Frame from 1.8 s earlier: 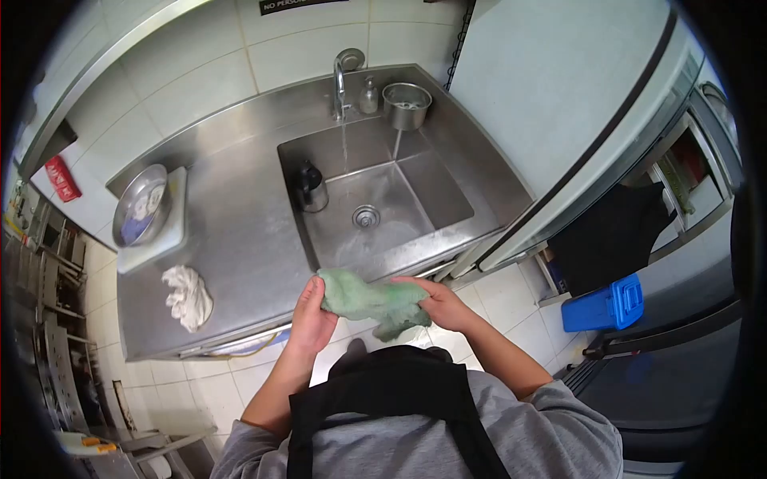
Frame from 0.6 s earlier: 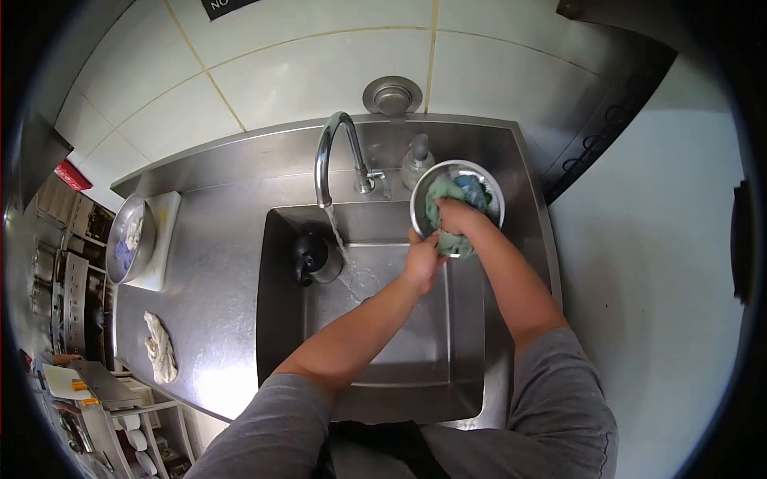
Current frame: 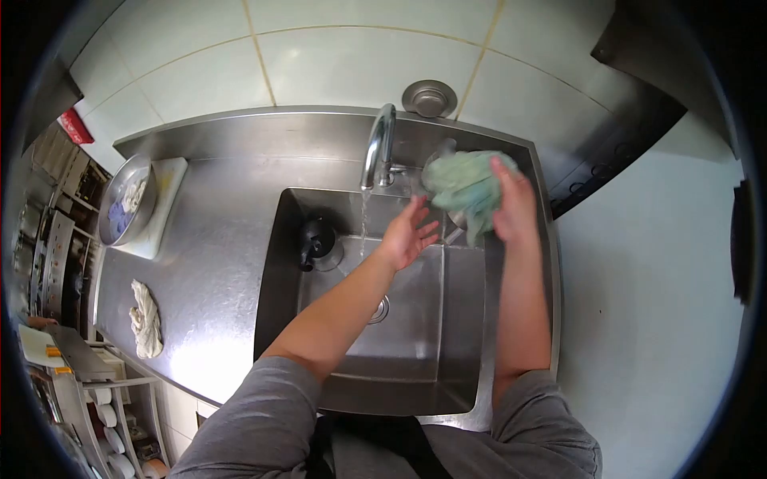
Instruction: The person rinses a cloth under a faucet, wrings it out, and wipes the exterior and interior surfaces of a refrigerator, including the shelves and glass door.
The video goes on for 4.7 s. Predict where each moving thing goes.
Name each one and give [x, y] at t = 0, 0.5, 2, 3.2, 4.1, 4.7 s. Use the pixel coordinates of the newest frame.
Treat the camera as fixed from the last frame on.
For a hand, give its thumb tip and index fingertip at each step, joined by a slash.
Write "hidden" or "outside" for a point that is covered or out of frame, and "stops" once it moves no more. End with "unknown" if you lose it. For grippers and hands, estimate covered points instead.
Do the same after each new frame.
green cloth: [466, 187] [368, 247] [351, 285] [364, 270] [367, 298] [356, 254]
left hand: [416, 194]/[425, 195] [342, 232]/[354, 222] [346, 222]/[359, 234] [340, 230]/[357, 234] [368, 244]/[379, 257] [338, 231]/[343, 241]
right hand: [495, 157]/[480, 161] [390, 210]/[401, 188] [342, 218]/[354, 240] [335, 233]/[341, 250] [338, 232]/[353, 252] [377, 231]/[363, 238]

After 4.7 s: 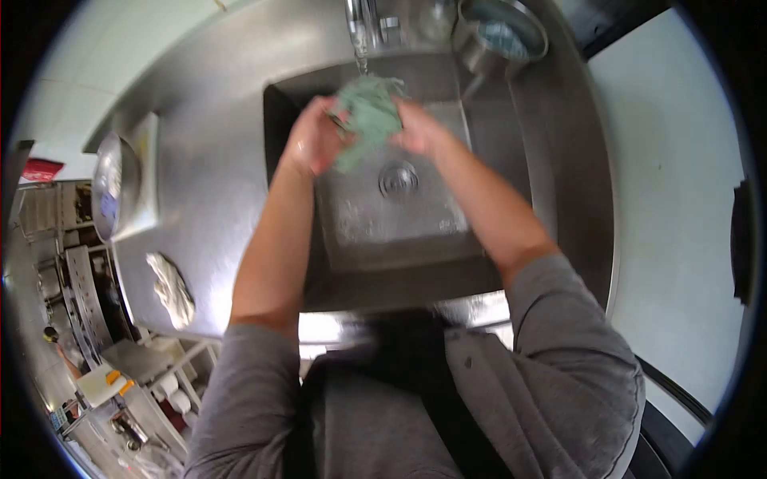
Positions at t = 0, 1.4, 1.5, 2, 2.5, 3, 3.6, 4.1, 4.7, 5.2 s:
green cloth: [366, 117] [359, 124] [361, 129] [355, 117] [351, 124] [363, 131] [366, 132] [355, 136] [355, 109] [381, 127]
left hand: [335, 93]/[344, 103] [343, 93]/[365, 99] [347, 94]/[363, 105] [331, 113]/[339, 108] [355, 96]/[373, 95] [344, 126]/[342, 105] [353, 80]/[360, 73] [352, 98]/[352, 88] [343, 85]/[363, 95] [375, 77]/[385, 86]
right hand: [384, 88]/[368, 102] [303, 130]/[325, 141] [342, 83]/[355, 99] [364, 93]/[371, 88] [335, 100]/[338, 111] [355, 90]/[358, 88] [367, 65]/[369, 60] [339, 99]/[340, 89] [321, 119]/[331, 118] [389, 58]/[383, 72]

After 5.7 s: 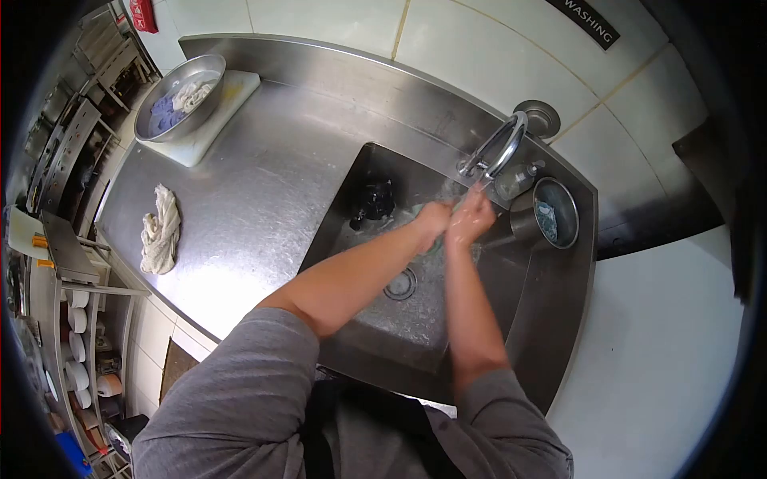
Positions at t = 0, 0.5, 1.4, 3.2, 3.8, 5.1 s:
green cloth: [441, 239] [446, 244] [443, 260] [442, 239] [424, 238] [455, 218]
left hand: [460, 198]/[454, 203] [434, 233]/[426, 225] [462, 190]/[468, 211] [403, 208]/[424, 215] [419, 217]/[431, 222] [456, 224]/[463, 201]
right hand: [478, 182]/[463, 192] [499, 194]/[493, 194] [489, 173]/[472, 186] [432, 212]/[437, 226] [438, 216]/[428, 235] [478, 215]/[465, 217]

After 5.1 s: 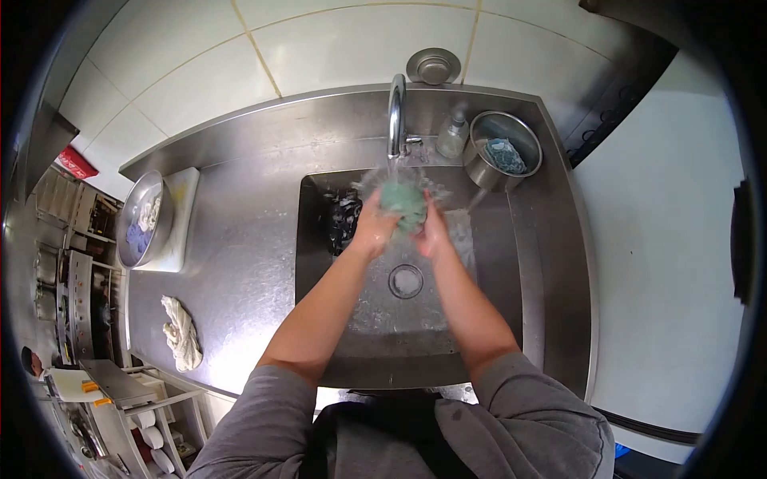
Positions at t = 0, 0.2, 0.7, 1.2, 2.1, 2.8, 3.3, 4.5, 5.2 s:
green cloth: [403, 205] [395, 212] [397, 219] [390, 192] hidden [377, 214] [387, 219] [404, 229] [400, 232]
left hand: [401, 211]/[398, 186] [392, 231]/[388, 206] [390, 191]/[391, 191] [370, 185]/[362, 158] [416, 337]/[424, 334] [367, 193]/[357, 176] [380, 201]/[388, 192] [390, 198]/[389, 185] [353, 178]/[378, 168]
right hand: [424, 189]/[418, 196] [424, 179]/[404, 180] [410, 187]/[411, 186] [399, 167]/[394, 166] [364, 294]/[382, 304] [392, 207]/[387, 203] [393, 187]/[406, 180] [392, 188]/[400, 178] [360, 186]/[376, 167]

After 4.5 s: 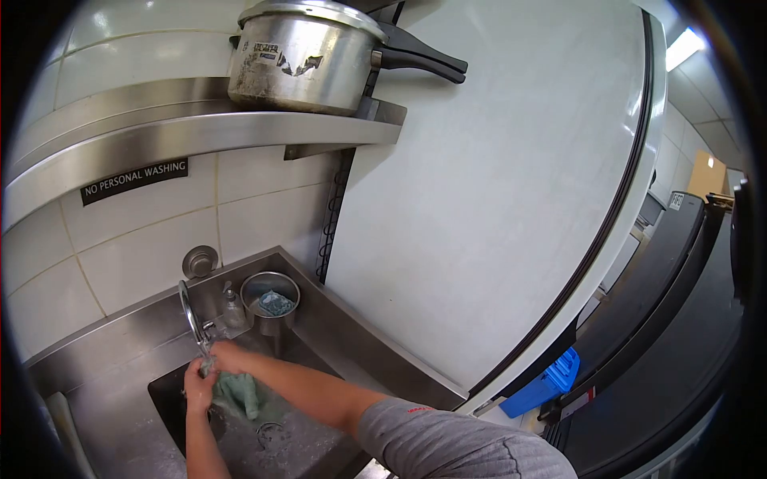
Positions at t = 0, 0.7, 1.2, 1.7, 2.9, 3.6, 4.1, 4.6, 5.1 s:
green cloth: [236, 389] [236, 393] [200, 404] [210, 381] [221, 379] [220, 376] [209, 384] [248, 443] outside
left hand: [214, 372]/[209, 364] [183, 369]/[196, 356] [177, 378]/[192, 367] [227, 389]/[211, 377] [222, 371]/[214, 357] [220, 369]/[200, 353] [191, 375]/[200, 365] [286, 445]/[290, 442] [325, 472]/[328, 467]
right hand: [211, 364]/[213, 356] [191, 371]/[194, 354] [202, 382]/[198, 357] [203, 366]/[204, 364] [220, 356]/[212, 363] [225, 348]/[216, 351] [203, 400]/[206, 392] [231, 398]/[237, 417] [285, 476]/[286, 472]

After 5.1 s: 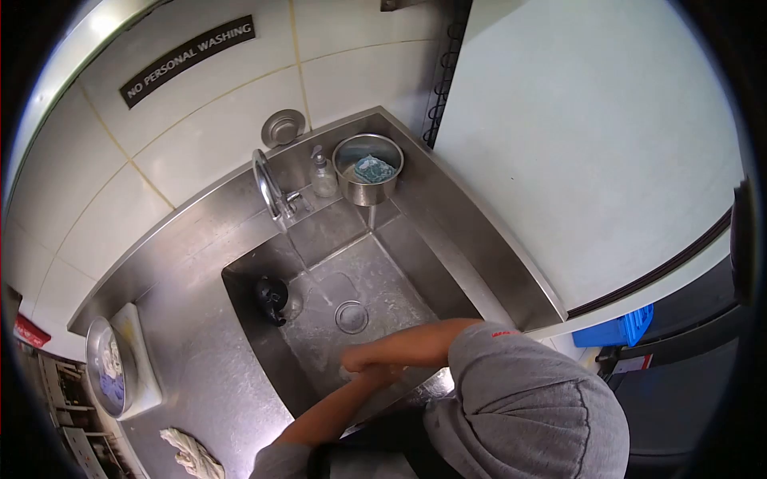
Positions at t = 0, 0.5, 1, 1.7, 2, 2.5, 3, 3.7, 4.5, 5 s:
green cloth: [346, 374] [341, 348] [314, 456] outside outside [331, 438] [501, 450] outside hidden hidden
left hand: [395, 371]/[400, 364] [372, 361]/[377, 357] [293, 451]/[294, 449] outside outside [305, 421]/[304, 421] [503, 447]/[512, 426] [571, 478]/[573, 476] outside unknown
right hand: [353, 368]/[355, 363] [319, 345]/[324, 346] [273, 237]/[277, 250] [289, 210]/[298, 212] [300, 236]/[307, 217] [403, 375]/[402, 369] [511, 452]/[505, 435] outside unknown

